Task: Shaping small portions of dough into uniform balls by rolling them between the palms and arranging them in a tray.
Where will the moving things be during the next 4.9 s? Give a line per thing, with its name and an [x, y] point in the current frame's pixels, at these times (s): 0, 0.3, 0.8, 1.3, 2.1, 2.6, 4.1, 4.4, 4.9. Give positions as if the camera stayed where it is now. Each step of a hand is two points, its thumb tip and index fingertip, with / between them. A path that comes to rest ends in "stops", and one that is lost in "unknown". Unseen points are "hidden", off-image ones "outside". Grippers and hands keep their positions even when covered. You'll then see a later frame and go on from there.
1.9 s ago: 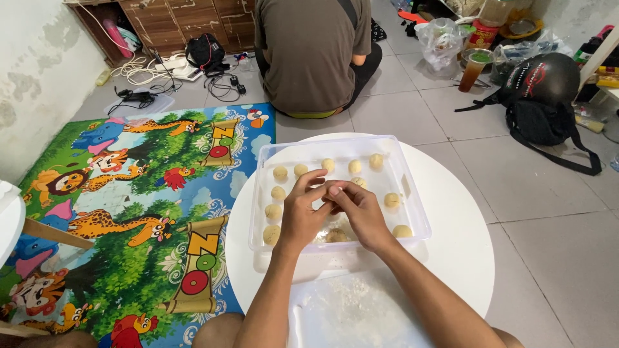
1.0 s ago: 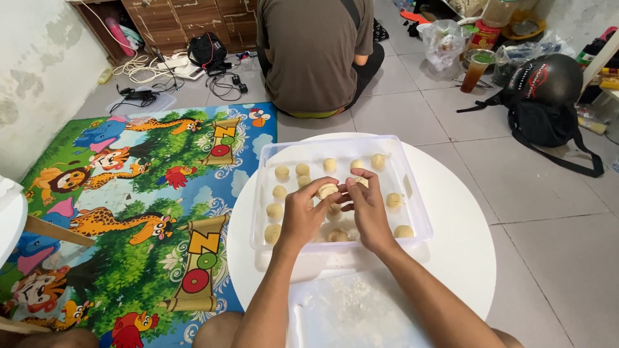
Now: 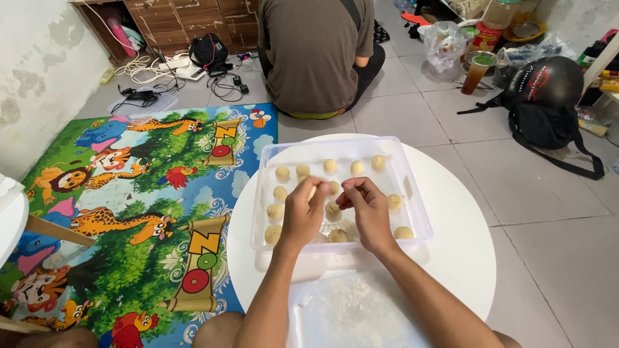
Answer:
pale yellow dough ball: [311, 193] [314, 192] [319, 190] [332, 201] [364, 188] hidden [359, 197] [356, 198] [351, 198]
left hand: [327, 184]/[331, 187] [327, 185]/[330, 214] [325, 189]/[321, 162] [340, 196]/[344, 168] [324, 187]/[336, 172] [317, 187]/[339, 177] [320, 187]/[339, 180] [320, 187]/[341, 182] [321, 186]/[343, 185]
right hand: [346, 185]/[341, 186] [344, 186]/[340, 187] [334, 215]/[320, 173] [324, 210]/[324, 199] [357, 185]/[356, 167] [368, 174]/[361, 215] [348, 189]/[335, 184] [374, 177]/[362, 218] [352, 186]/[340, 186]

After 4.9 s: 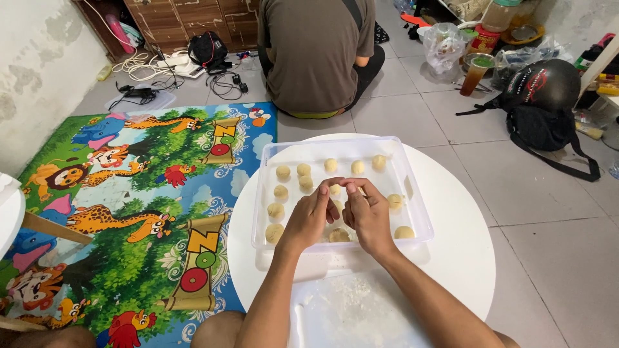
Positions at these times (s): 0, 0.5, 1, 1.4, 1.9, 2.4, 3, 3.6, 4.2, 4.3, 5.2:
pale yellow dough ball: [351, 198] [346, 198] [312, 194] [333, 189] [358, 182] [384, 176] [398, 171] hidden hidden hidden hidden
small lump of dough: [339, 236] [339, 236] [339, 236] [339, 236] [339, 236] [339, 236] [341, 239] [342, 227] [322, 186] [322, 179] hidden
left hand: [321, 185]/[343, 184] [348, 207]/[351, 187] [335, 189]/[327, 193] [308, 184]/[330, 189] [345, 197]/[334, 159] [344, 215]/[342, 210] [345, 244]/[336, 238] [350, 233]/[336, 228] [333, 184]/[328, 178] [338, 176]/[333, 173] [350, 194]/[338, 210]
right hand: [352, 185]/[341, 185] [379, 175]/[364, 158] [359, 178]/[342, 179] [343, 199]/[337, 184] [326, 222]/[341, 216] [375, 176]/[371, 173] [382, 162]/[380, 167] [397, 158]/[384, 184] [391, 167]/[388, 164] [386, 167]/[379, 173] [413, 156]/[399, 199]

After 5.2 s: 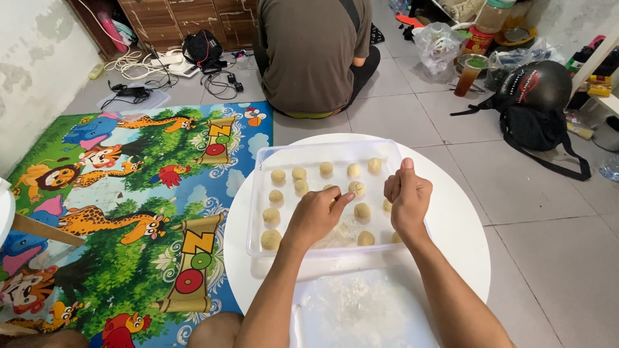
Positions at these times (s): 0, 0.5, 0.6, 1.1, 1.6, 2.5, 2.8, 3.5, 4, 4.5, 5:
pale yellow dough ball: hidden hidden hidden hidden hidden hidden [384, 192] [380, 185] [377, 180] [397, 184] [369, 178]
small lump of dough: hidden hidden hidden [334, 206] [338, 217] [338, 218] [338, 218] [337, 218] [338, 218] [338, 218] [337, 232]
left hand: [349, 196]/[337, 211] [346, 195]/[335, 214] [347, 196]/[337, 213] [352, 199]/[342, 210] [358, 215]/[342, 229] [356, 216]/[344, 226] [355, 218]/[345, 227] [356, 217]/[344, 226] [355, 219]/[345, 224] [355, 220]/[347, 224] [355, 226]/[349, 233]
right hand: [411, 158]/[398, 200] [417, 157]/[406, 200] [404, 159]/[395, 199] [411, 164]/[383, 200] [383, 169]/[382, 198] [413, 164]/[385, 207] [370, 174]/[370, 195] [398, 167]/[390, 207] [371, 175]/[363, 166] [411, 159]/[391, 184] [373, 166]/[357, 162]

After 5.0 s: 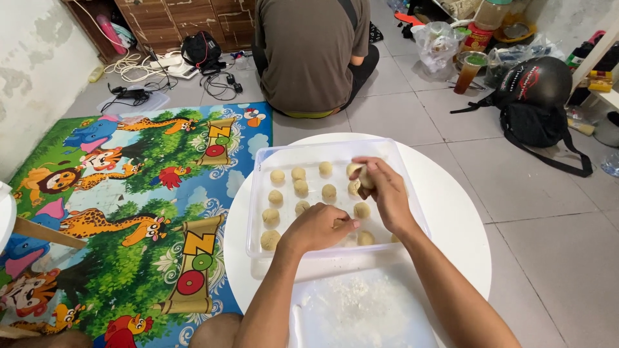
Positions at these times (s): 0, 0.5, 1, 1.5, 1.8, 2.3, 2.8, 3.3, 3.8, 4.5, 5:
pale yellow dough ball: [367, 177] [374, 181] [381, 186] [389, 190] [382, 193] [372, 198] [362, 204] [328, 189] [319, 186] [311, 192] [311, 194]
small lump of dough: [335, 231] [334, 244] stops
left hand: [353, 225]/[347, 232] [345, 208]/[347, 206] [342, 197]/[344, 198] [336, 194]/[337, 196] [336, 196]/[337, 199] [337, 196]/[337, 200] [359, 224]/[352, 172] [339, 192]/[338, 188] [324, 183]/[331, 172] [324, 180]/[331, 173] [320, 182]/[319, 162]
right hand: [370, 164]/[354, 161] [391, 161]/[382, 205] [411, 159]/[392, 205] [405, 162]/[378, 188] [409, 163]/[389, 202] [400, 167]/[391, 209] [378, 174]/[351, 177] [349, 194]/[343, 181] [351, 196]/[343, 191] [347, 195]/[342, 199] [349, 194]/[342, 198]

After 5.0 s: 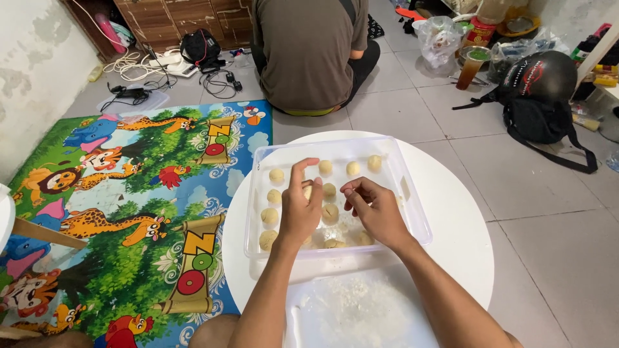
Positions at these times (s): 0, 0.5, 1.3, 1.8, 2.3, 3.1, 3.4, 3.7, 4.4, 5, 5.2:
pale yellow dough ball: [309, 192] [312, 190] [318, 186] [349, 187] [382, 178] [388, 170] [390, 168] hidden hidden hidden hidden
small lump of dough: [334, 244] [334, 244] [334, 244] [334, 244] [334, 244] [334, 242] [332, 233] [331, 224] [327, 202] stops
left hand: [318, 180]/[317, 160] [307, 175]/[317, 206] [328, 186]/[326, 160] [315, 181]/[313, 149] [302, 174]/[318, 158] [348, 245]/[334, 237] [347, 242]/[332, 232] [339, 204]/[329, 228] [340, 197]/[333, 209] [329, 187]/[328, 213] [321, 182]/[326, 191]
right hand: [347, 192]/[340, 196] [346, 192]/[341, 196] [330, 215]/[331, 176] [341, 196]/[345, 171] [397, 160]/[374, 160] [438, 147]/[415, 194] [392, 157]/[389, 147] [423, 138]/[409, 179] [378, 149]/[380, 180] [367, 165]/[382, 178] [377, 180]/[381, 179]

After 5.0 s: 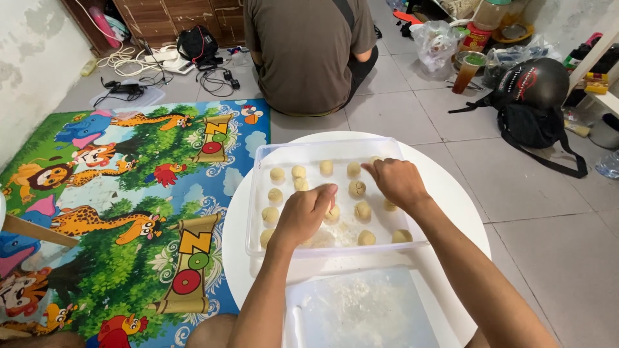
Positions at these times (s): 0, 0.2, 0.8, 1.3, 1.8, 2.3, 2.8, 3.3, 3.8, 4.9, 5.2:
small lump of dough: [327, 198] [327, 198] [326, 196] [332, 197] [338, 198] [335, 205] [331, 196] [335, 207] [336, 206] [337, 201] [339, 193]
left hand: [330, 185]/[328, 212] [322, 181]/[326, 190] [338, 198]/[330, 161] [341, 194]/[340, 211] [344, 203]/[340, 213] [340, 197]/[330, 216] [340, 193]/[333, 212] [332, 194]/[328, 214] [353, 213]/[330, 222] [341, 203]/[333, 223] [347, 203]/[338, 198]
right hand: [367, 164]/[381, 178] [376, 179]/[379, 179] [334, 212]/[328, 187] [337, 205]/[335, 203] [334, 214]/[333, 189] [335, 213]/[342, 214] [339, 211]/[342, 205] [339, 219]/[341, 190] [341, 219]/[340, 209] [343, 214]/[343, 200] [347, 203]/[351, 203]

